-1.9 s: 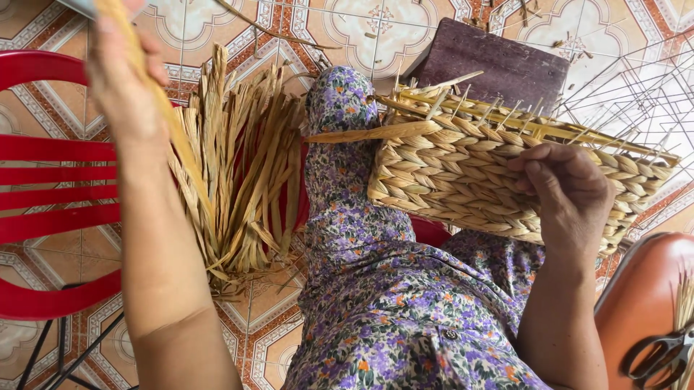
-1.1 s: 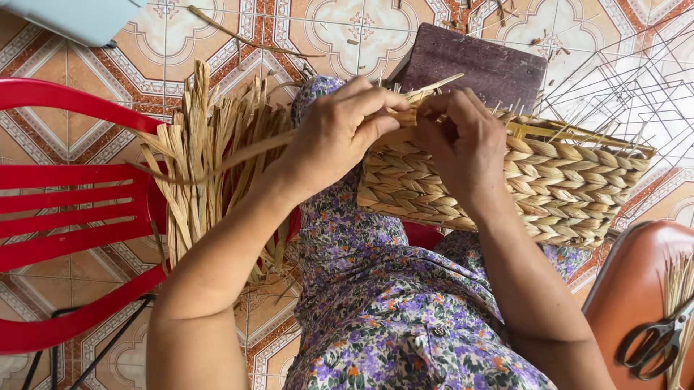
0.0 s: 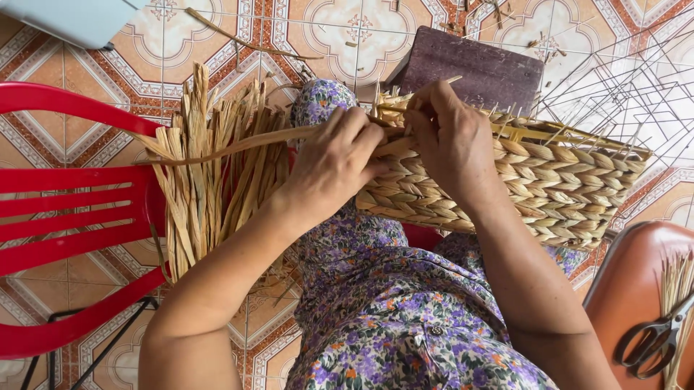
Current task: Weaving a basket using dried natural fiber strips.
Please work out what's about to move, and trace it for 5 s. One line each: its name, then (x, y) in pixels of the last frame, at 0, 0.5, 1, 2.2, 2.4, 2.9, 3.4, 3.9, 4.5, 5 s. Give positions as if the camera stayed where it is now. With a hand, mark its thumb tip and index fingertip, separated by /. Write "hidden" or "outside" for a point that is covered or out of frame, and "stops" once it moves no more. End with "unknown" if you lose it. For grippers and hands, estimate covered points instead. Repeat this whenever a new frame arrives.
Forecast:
long dried fiber strip: (255, 141) (230, 160) (252, 186) (379, 165) (361, 174) (352, 181) (329, 203) (329, 203) (357, 131) (402, 147)
left hand: (383, 165)/(378, 131) (364, 109)/(348, 100) (380, 147)/(367, 137) (369, 112)/(365, 103) (347, 107)/(349, 99) (334, 105)/(343, 100) (279, 96)/(297, 105) (262, 106)/(277, 134) (360, 139)/(357, 118) (371, 117)/(368, 119)
right hand: (412, 111)/(421, 105) (386, 130)/(389, 114) (391, 119)/(395, 112) (578, 174)/(565, 172) (575, 172)/(563, 174) (556, 170)/(547, 181) (552, 177)/(540, 181) (461, 154)/(468, 126) (399, 111)/(371, 77) (369, 112)/(380, 97)

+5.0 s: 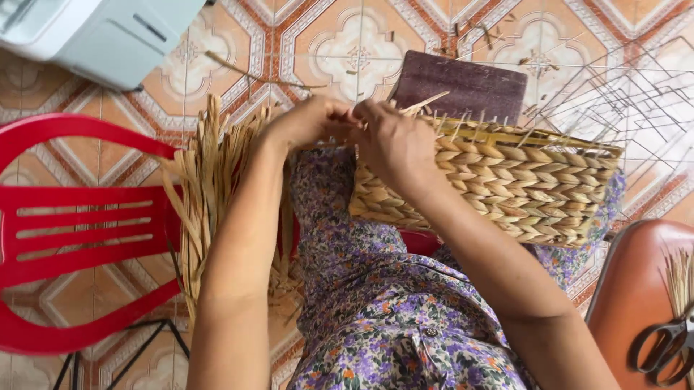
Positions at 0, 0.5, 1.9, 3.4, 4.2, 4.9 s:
woven rectangular basket: (486, 182) (465, 187) (471, 201) (465, 199) (466, 204) (461, 201)
long dried fiber strip: (369, 157) (428, 176) (427, 286) (329, 281) (341, 254) (322, 241)
left hand: (360, 137)/(358, 139) (310, 108)/(325, 85) (480, 219)/(502, 233) (400, 217)/(410, 220) (472, 332)/(448, 311) (501, 267)/(527, 231)
right hand: (354, 131)/(363, 118) (494, 171)/(497, 153) (524, 238)/(542, 230) (530, 227)/(544, 232) (558, 266)/(569, 243) (537, 223)/(557, 223)

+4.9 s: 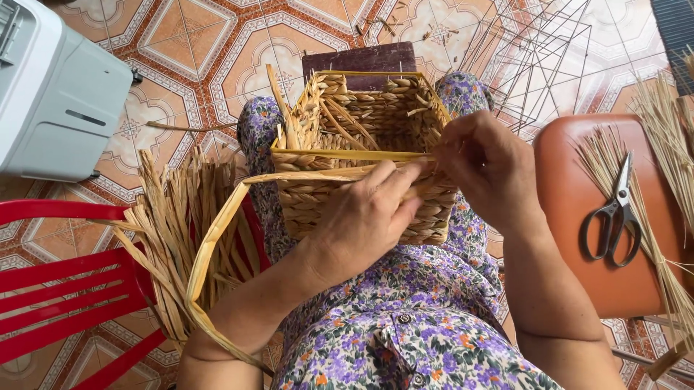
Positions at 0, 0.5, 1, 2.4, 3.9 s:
long dried fiber strip: (219, 225) (200, 253) (228, 270) (219, 261) (215, 274)
left hand: (419, 203)/(421, 160) (345, 189)/(347, 206) (403, 200)/(398, 191) (440, 187)/(435, 156) (384, 186)/(368, 163)
right hand: (437, 152)/(450, 144) (422, 172)/(422, 156) (428, 169)/(432, 156) (433, 157)/(410, 145) (393, 170)/(379, 168)

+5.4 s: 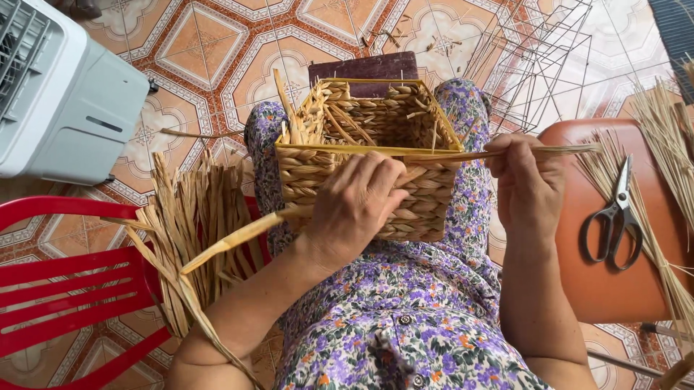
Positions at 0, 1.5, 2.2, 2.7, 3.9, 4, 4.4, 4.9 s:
long dried fiber strip: (206, 257) (283, 271) (331, 197) (410, 139) (442, 88) (461, 74) (466, 83) (440, 73)
left hand: (409, 200)/(398, 174) (386, 196)/(397, 165) (207, 215)/(212, 210) (394, 202)/(403, 179) (383, 215)/(394, 196) (384, 217)/(396, 196) (401, 189)/(423, 163) (410, 192)/(424, 170)
right hand: (524, 145)/(500, 145) (417, 168)/(375, 153) (402, 145)/(411, 133) (407, 146)/(389, 139) (464, 21)/(457, 20) (471, 19)/(465, 19) (498, 15)/(492, 31) (435, 154)/(418, 143)

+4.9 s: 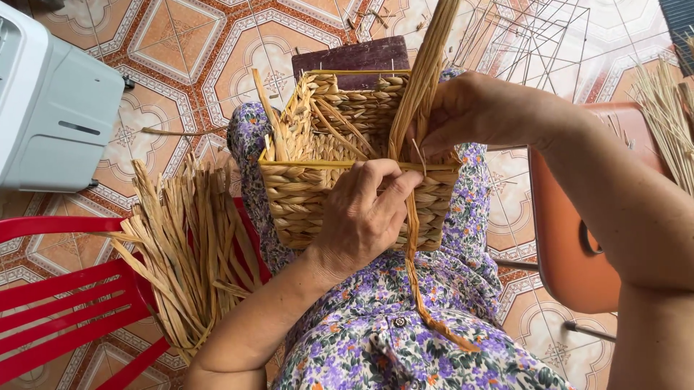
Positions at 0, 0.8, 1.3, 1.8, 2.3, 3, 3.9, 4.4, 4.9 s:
woven rectangular basket: (358, 163) (362, 162) (363, 160) (361, 159) (357, 158) (350, 162) (357, 167) (344, 170) (353, 166)
long dried fiber strip: (429, 60) (430, 75) (414, 82) (409, 81) (408, 80) (393, 133) (452, 215) (488, 265) (461, 245)
left hand: (400, 193)/(414, 171) (406, 199)/(424, 185) (436, 193)/(422, 179) (420, 179)/(418, 172) (412, 167)/(401, 168) (383, 183)/(380, 155) (396, 169)/(396, 155) (435, 192)/(436, 170) (420, 183)/(424, 168)
right hand: (426, 150)/(408, 137) (436, 166)/(424, 167) (431, 166)/(428, 170) (429, 155)/(427, 160) (426, 144)/(415, 140) (432, 165)/(431, 154) unknown

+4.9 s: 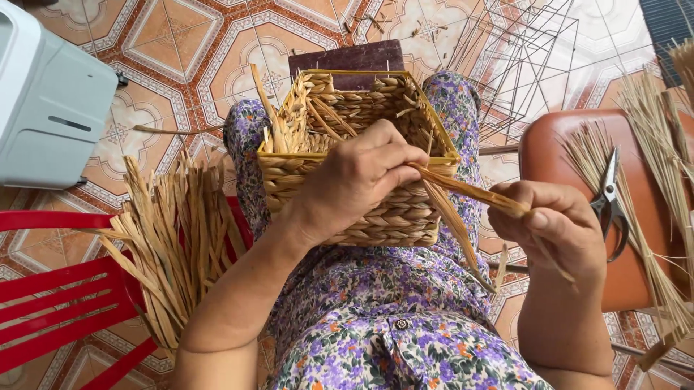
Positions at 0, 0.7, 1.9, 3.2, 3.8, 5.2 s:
long dried fiber strip: (461, 238) (457, 228) (454, 232) (584, 147) (563, 243) (552, 276)
left hand: (420, 176)/(425, 161) (416, 160)/(413, 149) (430, 161)/(434, 151) (438, 179)/(438, 166) (414, 193)/(431, 180) (423, 197)/(434, 184)
right hand: (543, 216)/(526, 233) (444, 164)/(444, 144) (497, 170)/(490, 142) unknown

